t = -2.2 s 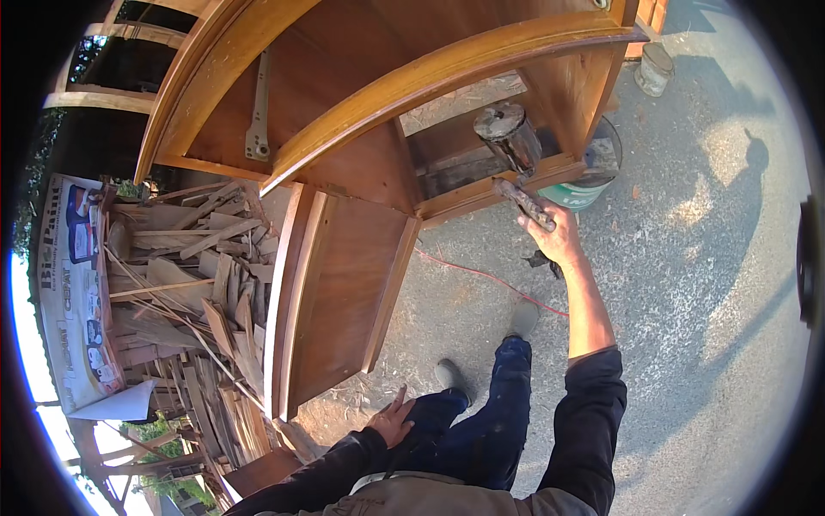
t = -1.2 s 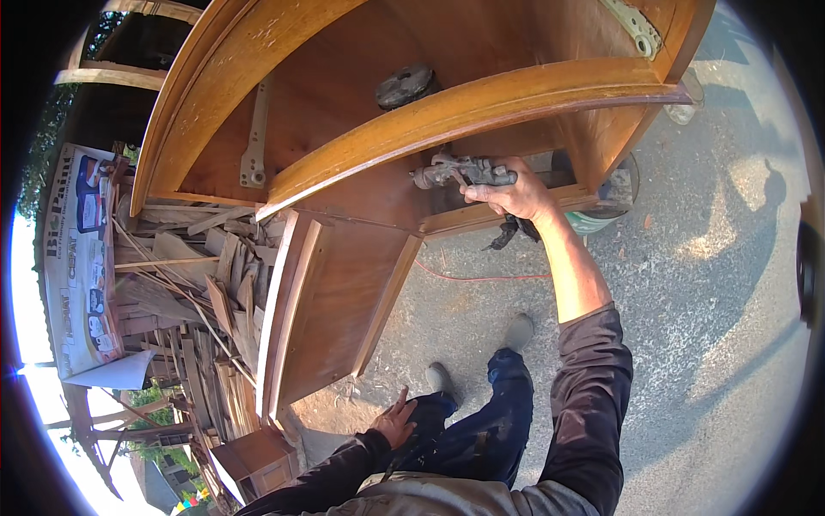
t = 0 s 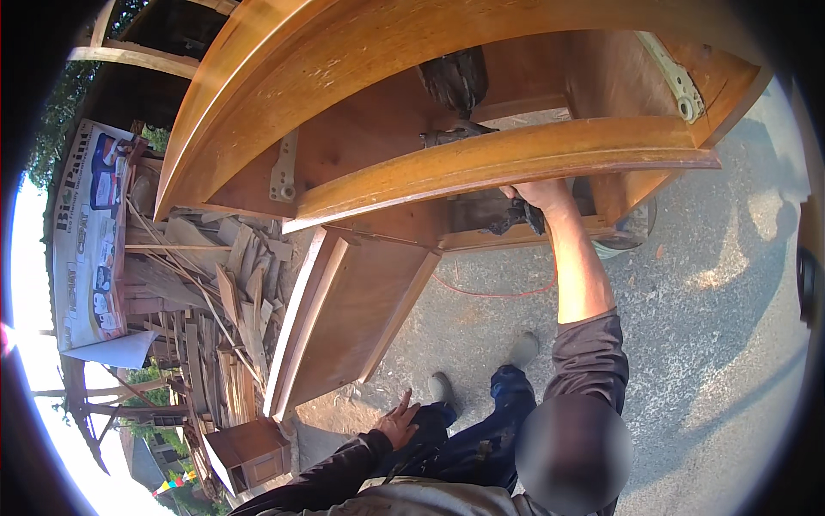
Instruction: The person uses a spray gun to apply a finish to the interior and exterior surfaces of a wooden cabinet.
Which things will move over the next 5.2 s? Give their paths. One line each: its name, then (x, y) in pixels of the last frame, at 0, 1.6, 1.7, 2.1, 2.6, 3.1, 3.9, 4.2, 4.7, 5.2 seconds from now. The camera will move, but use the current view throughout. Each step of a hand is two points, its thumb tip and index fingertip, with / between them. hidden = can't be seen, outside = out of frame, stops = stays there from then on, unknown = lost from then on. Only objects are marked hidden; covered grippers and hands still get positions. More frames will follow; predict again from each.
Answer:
metal spray gun with paint cup: (459, 106) (496, 181) (500, 183) (460, 97) (479, 85) (483, 105) (469, 85) (474, 97) (470, 80) (457, 82)
red air hose: (509, 295) (509, 295) (509, 295) (509, 295) (509, 295) (509, 295) (509, 295) (509, 295) (519, 272) (495, 317)
left hand: (417, 428)/(418, 405) (450, 410)/(438, 384) (449, 408)/(436, 383) (455, 398)/(443, 376) (461, 398)/(451, 376) (458, 395)/(448, 374) (458, 395)/(449, 373) (457, 393)/(448, 371) (552, 300)/(525, 261) (457, 370)/(457, 359)
right hand: (489, 174)/(494, 168) (490, 201)/(496, 193) (492, 203)/(498, 194) (472, 167)/(476, 171) (487, 136)/(489, 129) (493, 169)/(500, 160) (460, 122)/(464, 117) (485, 166)/(492, 152) (467, 156)/(470, 151) (445, 112)/(451, 101)

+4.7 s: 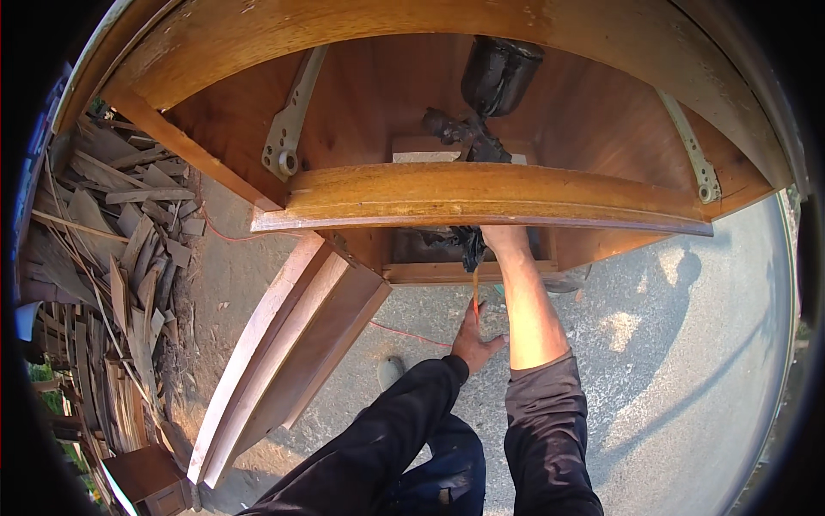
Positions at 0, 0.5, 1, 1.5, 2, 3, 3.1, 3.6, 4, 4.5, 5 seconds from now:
metal spray gun with paint cup: (485, 106) (492, 104) (457, 144) (485, 128) (449, 128) (464, 462) outside (63, 327) (48, 247) (63, 205) (83, 192)
red air hose: (476, 310) (424, 354) (451, 399) (414, 354) (447, 378) (305, 491) (279, 482) (172, 348) (157, 356) (168, 293) (191, 192)
left hand: (499, 338)/(470, 298) (383, 410)/(381, 397) (378, 434)/(382, 420) (381, 424)/(384, 406) (377, 426)/(385, 409) (249, 493)/(247, 481) (191, 486)/(186, 471) (72, 405)/(79, 371) (51, 263)/(57, 264) (64, 216)/(66, 220) (83, 193)/(83, 200)
right hand: (457, 183)/(459, 178) (469, 130)/(473, 120) (452, 199)/(453, 193) (447, 105)/(454, 105) (435, 152)/(441, 147) (412, 487)/(433, 465) outside (88, 385)/(76, 361) (58, 281)/(49, 259) (106, 171)/(106, 165) (121, 134)/(125, 133)

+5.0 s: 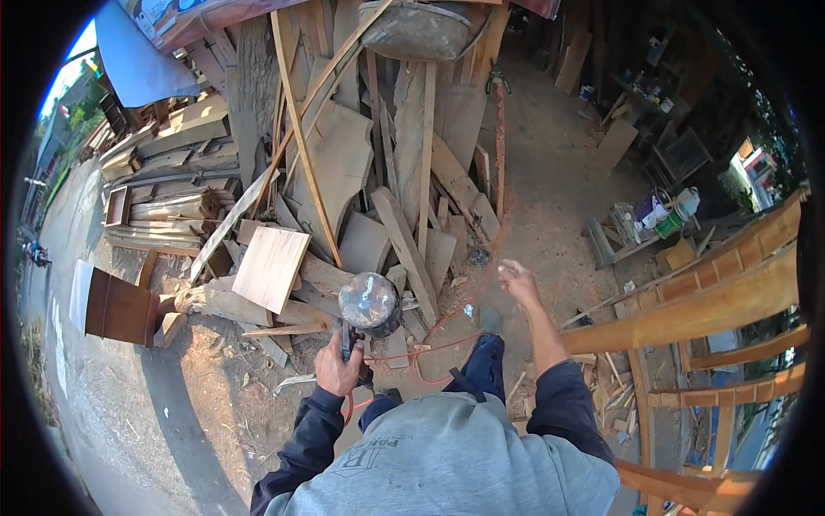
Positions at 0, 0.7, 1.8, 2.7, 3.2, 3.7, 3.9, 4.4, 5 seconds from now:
metal spray gun with paint cup: (365, 316) (443, 255) (482, 349) (559, 362) (546, 322) (516, 265) (515, 257) (509, 277) (533, 399)
green-handled pliers: (498, 80) (498, 91) (516, 259) (532, 297) (513, 289) (496, 282) (490, 280) (471, 298) (492, 272)
left hand: (360, 344)/(351, 334) (463, 277)/(439, 277) (497, 364)/(474, 359) (561, 367)/(538, 371) (565, 329)/(541, 331) (548, 307)/(527, 318) (542, 296)/(522, 309) (538, 320)/(514, 333) (552, 389)/(514, 397)
right hand: (504, 268)/(506, 260) (504, 91)/(505, 90) (517, 270)/(501, 276) (507, 318)/(501, 315) (514, 311)/(503, 315) (521, 249)/(514, 266) (512, 223)/(502, 247) (489, 240)/(476, 248) (477, 292)/(472, 291)

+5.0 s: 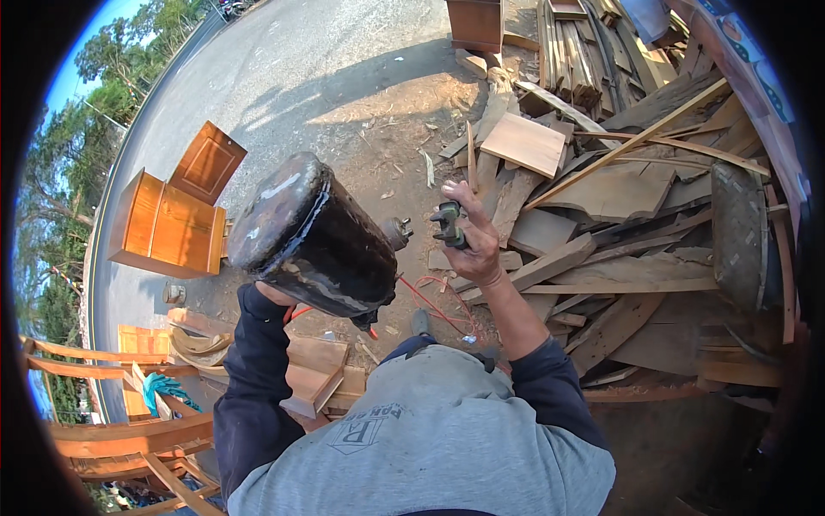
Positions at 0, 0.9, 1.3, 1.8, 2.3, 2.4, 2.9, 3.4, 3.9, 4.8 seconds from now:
metal spray gun with paint cup: (329, 252) (370, 276) (364, 263) (308, 190) (268, 136) (269, 128) (258, 103) (244, 176) (239, 194) (235, 99)
red air hose: (432, 307) (432, 307) (432, 307) (432, 307) (432, 307) (432, 307) (432, 307) (432, 307) (432, 307) (247, 103)
green-handled pliers: (449, 224) (468, 247) (415, 237) (356, 182) (330, 159) (325, 153) (329, 119) (246, 202) (225, 236) (226, 231)
left hand: (330, 274)/(338, 236) (358, 298)/(366, 255) (358, 295)/(361, 253) (292, 210)/(295, 198) (257, 160)/(255, 155) (260, 151)/(258, 149) (258, 119)/(252, 122) (249, 177)/(243, 186) (244, 191)/(241, 202) (241, 90)/(238, 103)
right hand: (444, 234)/(442, 219) (446, 243)/(458, 231) (423, 250)/(415, 232) (345, 202)/(342, 188) (357, 181)/(357, 177) (349, 170)/(350, 167) (347, 127)/(353, 124) (265, 197)/(262, 200) (246, 232)/(237, 240) (246, 100)/(241, 104)

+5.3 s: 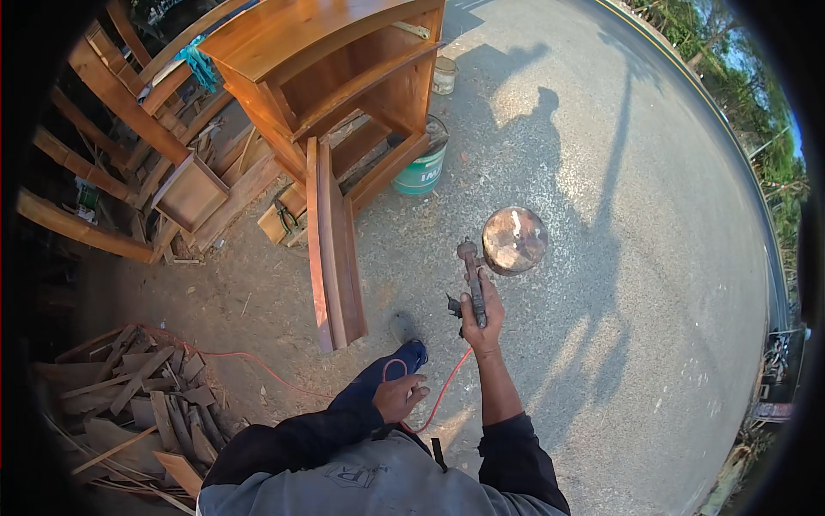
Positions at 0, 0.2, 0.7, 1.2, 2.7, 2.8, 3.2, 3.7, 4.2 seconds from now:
metal spray gun with paint cup: (492, 258) (476, 162) (458, 82) (437, 136) (351, 76) (350, 75) (340, 76) (370, 123) (337, 65)
red air hose: (441, 393) (456, 380) (474, 319) (489, 338) (435, 382) (432, 381) (388, 211) (377, 208) (366, 205)
left hand: (426, 394)/(423, 378) (441, 365)/(436, 356) (467, 327)/(456, 318) (483, 328)/(470, 325) (447, 341)/(434, 331) (447, 338)/(432, 324) (442, 341)/(423, 329) (438, 367)/(428, 352) (438, 366)/(431, 354)
right hand: (463, 297)/(478, 270) (450, 202)/(465, 184) (433, 114)/(445, 102) (425, 162)/(432, 149) (358, 132)/(365, 111) (357, 127)/(363, 108) (349, 115)/(352, 101) (359, 159)/(369, 137) (338, 105)/(343, 94)

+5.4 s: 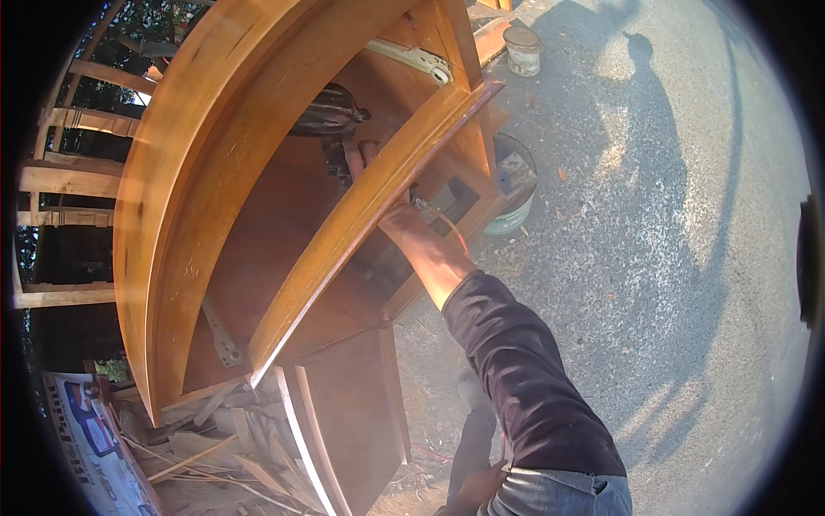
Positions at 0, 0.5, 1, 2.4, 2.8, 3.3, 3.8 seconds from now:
metal spray gun with paint cup: (333, 123) (337, 145) (346, 160) (353, 124) (375, 141) (410, 130) (372, 120)
red air hose: (459, 236) (457, 284) (462, 301) (481, 427) (467, 332) (545, 403) (540, 384)
left hand: (505, 478)/(508, 465) (481, 471)/(480, 456) (463, 476)/(465, 461) (467, 477)/(471, 464) (463, 452)/(461, 446) (470, 443)/(469, 436) (473, 438)/(472, 434)
right hand: (352, 175)/(353, 143) (365, 211)/(369, 183) (379, 229)/(382, 198) (363, 179)/(364, 149) (355, 149)/(364, 119) (425, 197)/(429, 187) (391, 191)/(392, 174)

